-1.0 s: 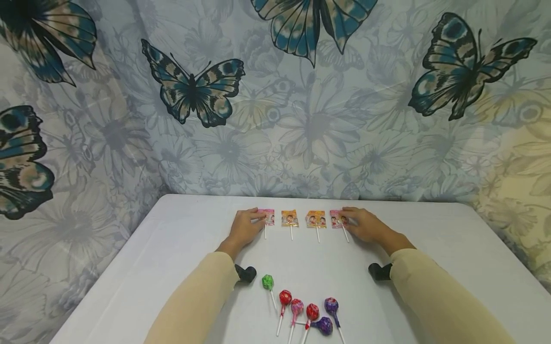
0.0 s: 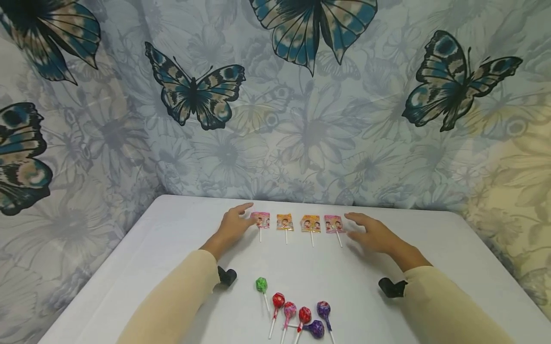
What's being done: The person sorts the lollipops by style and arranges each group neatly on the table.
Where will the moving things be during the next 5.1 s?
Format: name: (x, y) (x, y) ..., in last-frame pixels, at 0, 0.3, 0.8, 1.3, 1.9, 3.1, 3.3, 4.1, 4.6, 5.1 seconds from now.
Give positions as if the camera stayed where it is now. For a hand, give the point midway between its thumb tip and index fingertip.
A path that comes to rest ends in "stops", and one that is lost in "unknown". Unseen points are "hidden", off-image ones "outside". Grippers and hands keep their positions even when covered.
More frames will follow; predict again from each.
green round lollipop: (263, 288) (263, 288) (263, 288) (263, 288) (263, 288) (263, 287) (262, 288) (260, 286) (251, 269) (251, 251)
left hand: (261, 210) (259, 200) (252, 211) (252, 241) (268, 265) (272, 280) (272, 282) (270, 282) (260, 266) (258, 248)
right hand: (354, 224) (357, 223) (365, 236) (359, 267) (340, 285) (325, 307) stops

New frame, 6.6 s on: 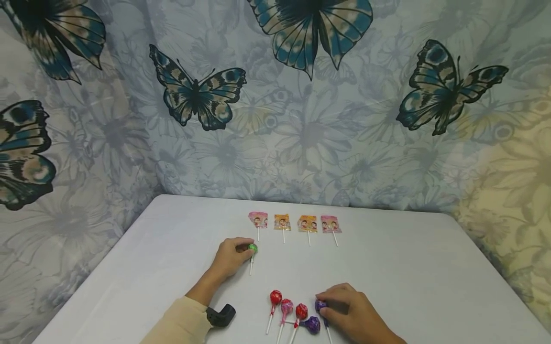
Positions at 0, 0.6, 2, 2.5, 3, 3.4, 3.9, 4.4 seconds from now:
purple round lollipop: (322, 310) (323, 308) (286, 248) (275, 251) stops
right hand: (324, 306) (325, 304) (290, 244) (280, 246) (278, 251) (277, 251) (277, 250) (279, 245)

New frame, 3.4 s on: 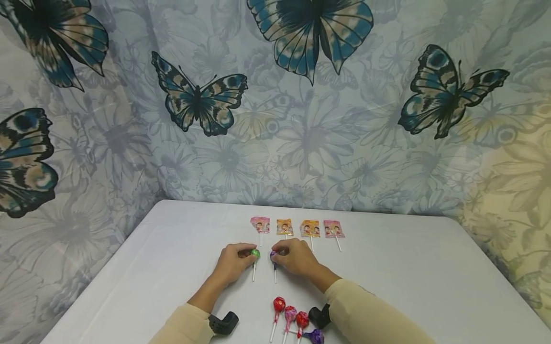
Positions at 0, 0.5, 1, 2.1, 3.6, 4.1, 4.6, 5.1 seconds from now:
purple round lollipop: (315, 336) (315, 336) (315, 336) (315, 336) (316, 338) (324, 328) (328, 327) (332, 337)
right hand: (279, 256) (279, 255) (281, 250) (321, 292) (321, 341) (327, 329) (333, 316) (323, 338)

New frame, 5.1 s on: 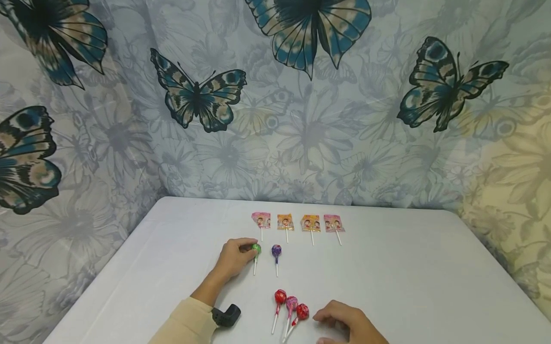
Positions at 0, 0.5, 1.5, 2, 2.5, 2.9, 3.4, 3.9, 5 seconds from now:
purple round lollipop: (332, 328) (336, 338) (326, 321) (331, 321) (333, 316) (337, 297) (317, 260) (300, 251) (293, 253)
right hand: (323, 329) outside (328, 334) (326, 321) (331, 315) (336, 294) (320, 258) (304, 247) (298, 251)

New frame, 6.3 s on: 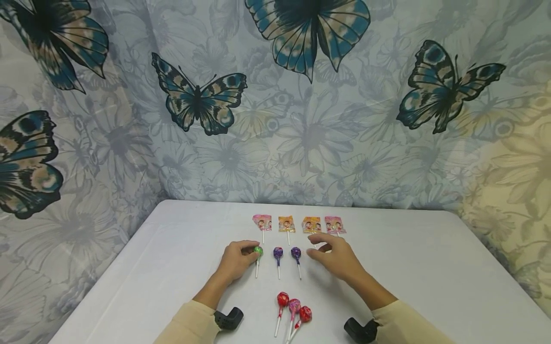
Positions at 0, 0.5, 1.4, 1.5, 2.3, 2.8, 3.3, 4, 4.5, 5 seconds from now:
red round lollipop: (305, 316) (305, 316) (305, 316) (305, 316) (305, 315) (304, 314) (310, 312) (312, 308) stops
right hand: (315, 246) (323, 261) (317, 296) (316, 299) (311, 313) (309, 313) (313, 311) (317, 305) stops

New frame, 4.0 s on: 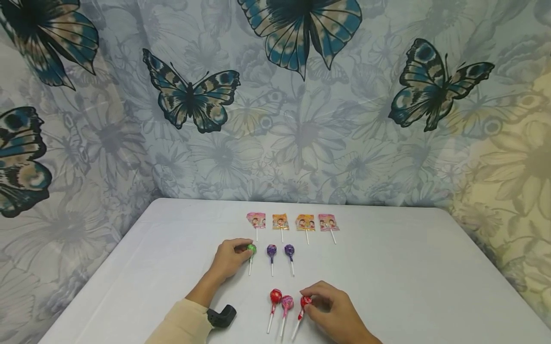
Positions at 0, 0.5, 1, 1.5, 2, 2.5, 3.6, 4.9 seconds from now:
red round lollipop: (305, 305) (306, 304) (307, 302) (308, 298) (313, 287) (316, 261) (307, 250) (306, 252)
right hand: (309, 302) (308, 300) (309, 299) (311, 295) (318, 284) (319, 258) (311, 246) (311, 249)

